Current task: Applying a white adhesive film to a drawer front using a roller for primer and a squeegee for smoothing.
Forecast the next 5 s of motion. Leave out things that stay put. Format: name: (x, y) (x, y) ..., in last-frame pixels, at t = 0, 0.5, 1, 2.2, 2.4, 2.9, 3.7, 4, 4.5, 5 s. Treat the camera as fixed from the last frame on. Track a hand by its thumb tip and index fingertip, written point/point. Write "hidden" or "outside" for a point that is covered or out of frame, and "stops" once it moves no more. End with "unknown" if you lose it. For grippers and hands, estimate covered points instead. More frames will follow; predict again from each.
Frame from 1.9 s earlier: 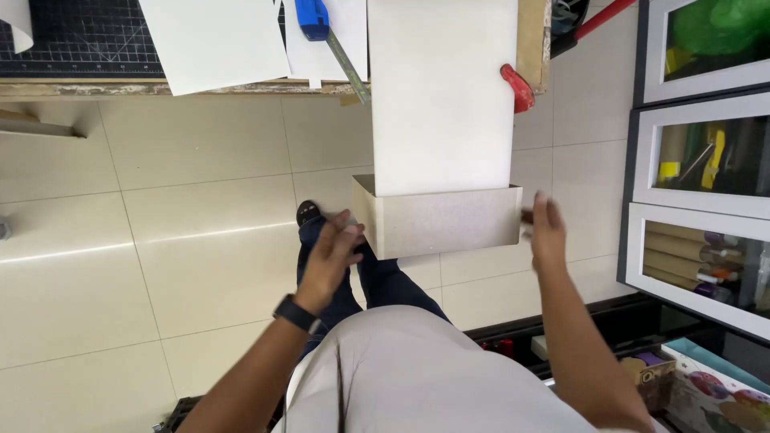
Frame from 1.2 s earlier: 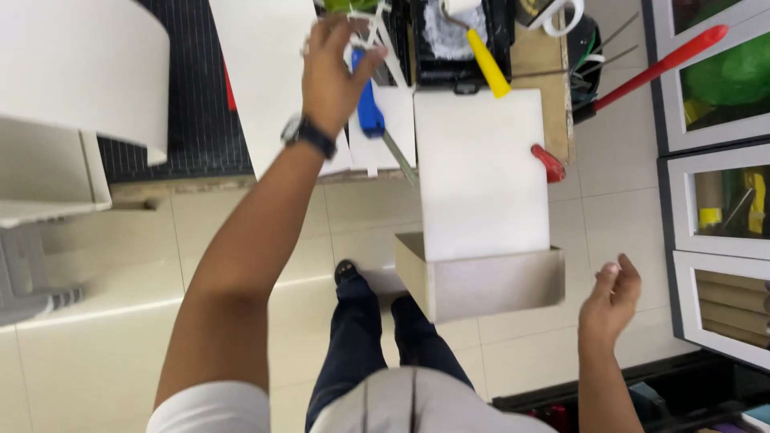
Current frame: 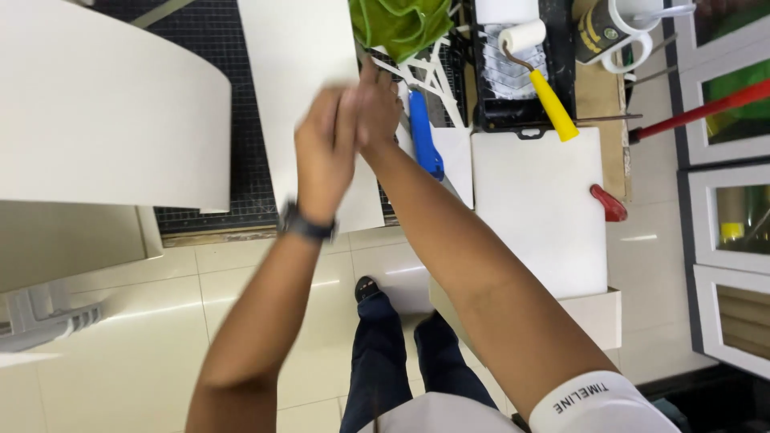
white adhesive film sheet: (298, 84) hidden hidden (596, 347) (590, 342) (586, 336) (578, 335) stops
left hand: (355, 92)/(366, 94) (383, 275)/(378, 248) outside/(715, 353) (485, 350)/(479, 341) (480, 344)/(476, 336) (485, 343)/(472, 330) (480, 337)/(461, 322) (482, 338)/(464, 325) (481, 336)/(464, 325) (488, 360)/(470, 343)

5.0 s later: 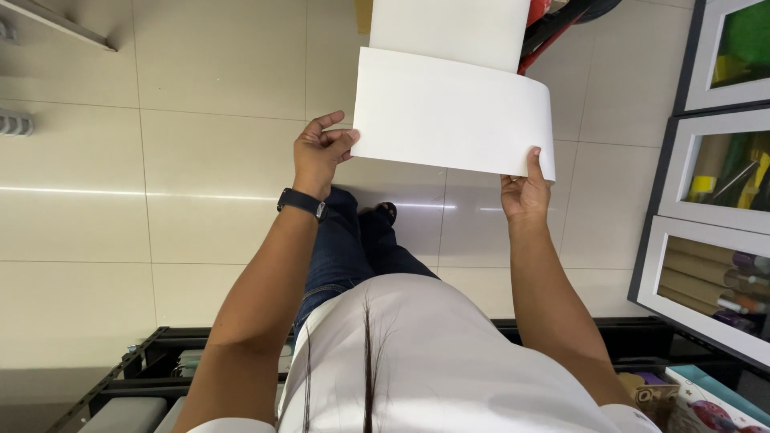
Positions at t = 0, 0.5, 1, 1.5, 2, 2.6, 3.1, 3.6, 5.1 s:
red squeegee: outside outside outside outside outside outside outside outside (369, 97)
left hand: (354, 133)/(341, 116) (370, 141)/(341, 129) (368, 141)/(339, 125) (368, 123)/(361, 110) (369, 117)/(366, 93) (366, 104)/(360, 88) (371, 105)/(364, 73) (361, 97)/(365, 86) (361, 106)/(360, 90)
right hand: (537, 146)/(530, 149) (515, 161)/(514, 170) (516, 161)/(514, 170) (525, 170)/(515, 184) (455, 133)/(454, 135) (382, 112)/(372, 83) (413, 47)/(437, 7) outside (379, 107)/(380, 105)

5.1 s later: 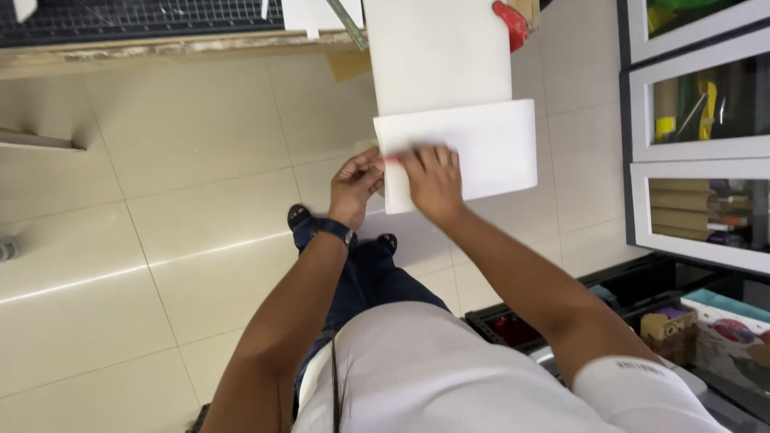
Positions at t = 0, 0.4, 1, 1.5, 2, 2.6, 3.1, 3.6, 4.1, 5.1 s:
red squeegee: (397, 160) (393, 151) (400, 194) (398, 208) (395, 209) (447, 152) (504, 123) (502, 123) (403, 157) (402, 194)
left hand: (384, 165)/(376, 150) (383, 166)/(377, 151) (383, 165)/(376, 151) (383, 165)/(378, 151) (382, 166)/(376, 153) (385, 162)/(377, 155) (383, 159)/(376, 161) (378, 148)/(374, 156) (381, 141)/(375, 153) (373, 145)/(376, 152)
right hand: (405, 164)/(404, 161) (403, 162)/(403, 159) (409, 191)/(408, 190) (410, 196)/(406, 197) (404, 198)/(403, 199) (457, 159)/(458, 142) (489, 148)/(502, 128) (486, 149)/(499, 126) (425, 182)/(429, 151) (415, 193)/(409, 190)

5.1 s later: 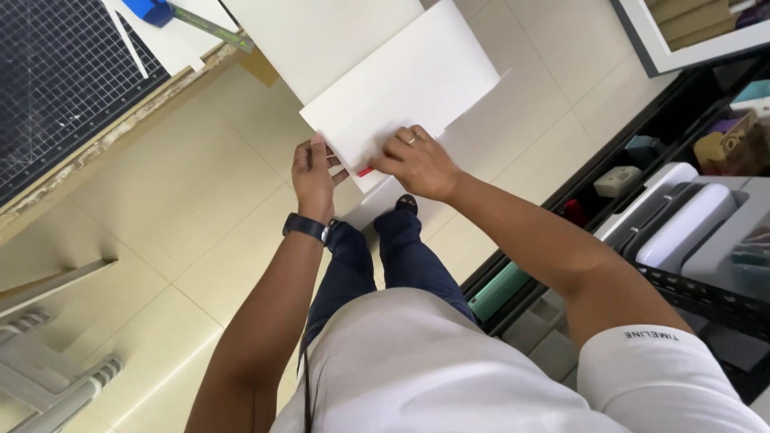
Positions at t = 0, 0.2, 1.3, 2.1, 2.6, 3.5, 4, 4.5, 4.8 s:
red squeegee: (366, 171) (328, 120) (354, 160) (377, 143) (446, 97) (474, 78) (366, 161) (366, 93) (327, 126)
left hand: (316, 139)/(325, 142) (314, 141)/(325, 144) (336, 150)/(330, 144) (332, 155)/(325, 145) (352, 156)/(309, 135) (405, 152)/(396, 111) (384, 169)/(357, 117) (382, 172)/(319, 122) (372, 165)/(322, 121)
right hand: (378, 161)/(372, 162) (348, 115)/(339, 115) (361, 145)/(356, 146) (403, 154)/(393, 136) (451, 116)/(445, 100) (470, 105)/(471, 84) (396, 168)/(381, 144) (382, 110)/(370, 80) (364, 134)/(345, 105)

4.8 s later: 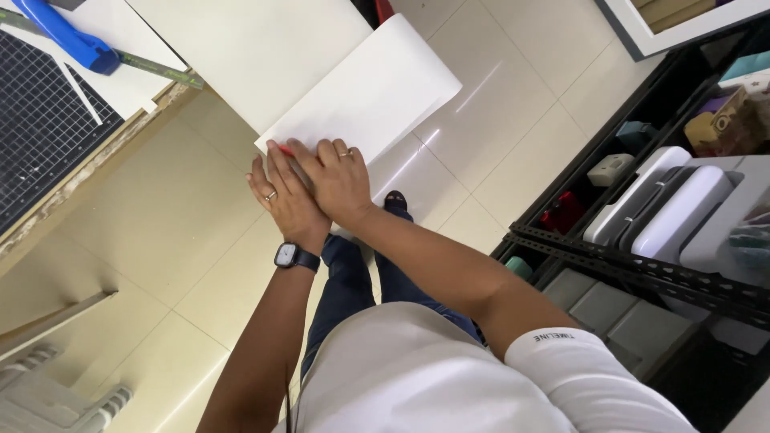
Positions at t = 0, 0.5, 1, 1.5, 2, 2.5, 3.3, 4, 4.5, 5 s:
white adhesive film sheet: (361, 102) (357, 108) (329, 114) (336, 122) (343, 124) (335, 124) (337, 124) (355, 109) stops
red squeegee: (286, 149) (372, 109) (412, 108) (404, 94) (381, 57) (360, 52) (357, 98) (305, 143) (278, 140) (298, 124)
left hand: (335, 184)/(272, 147) (346, 193)/(309, 132) (392, 115)/(400, 83) (402, 133)/(385, 84) (391, 154)/(374, 111) (383, 156)/(368, 112) (350, 183)/(283, 171) (362, 174)/(287, 167) stops
right hand: (326, 153)/(301, 127) (386, 127)/(372, 106) (412, 120)/(414, 92) (419, 90)/(411, 87) (405, 46)/(389, 49) (387, 41)/(366, 45) (370, 101)/(360, 95) (325, 129)/(312, 135) (309, 113)/(284, 123) (314, 107)/(302, 109)

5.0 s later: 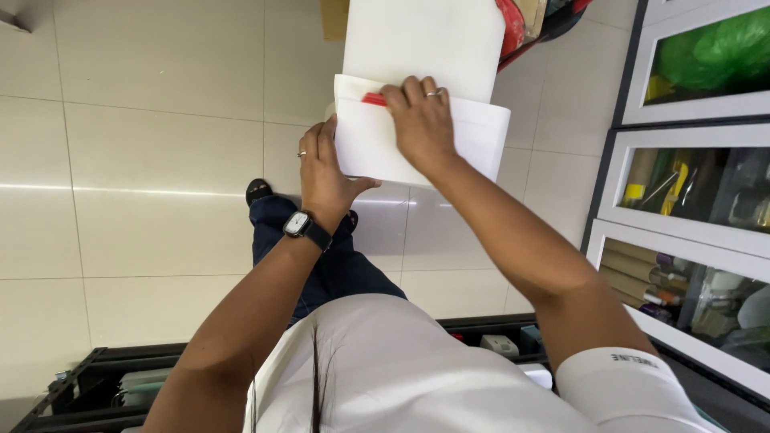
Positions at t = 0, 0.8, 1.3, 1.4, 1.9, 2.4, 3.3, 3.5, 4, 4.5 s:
red squeegee: (375, 99) (351, 107) (341, 163) (345, 125) (338, 145) (332, 166) (483, 177) (332, 161) (396, 120) (477, 133)
left hand: (381, 184)/(330, 117) (365, 182)/(331, 125) (360, 176)/(329, 121) (359, 176)/(329, 122) (357, 176)/(329, 124) (353, 178)/(326, 124) (352, 184)/(328, 122) (350, 183)/(329, 124) (344, 177)/(328, 124) (350, 181)/(326, 124)
right hand: (400, 102)/(390, 93) (370, 128)/(363, 120) (358, 164)/(354, 159) (361, 139)/(357, 135) (356, 153)/(348, 149) (350, 165)/(346, 163) (463, 201)/(475, 186) (356, 188)/(359, 155) (398, 149)/(407, 126) (462, 155)/(476, 136)

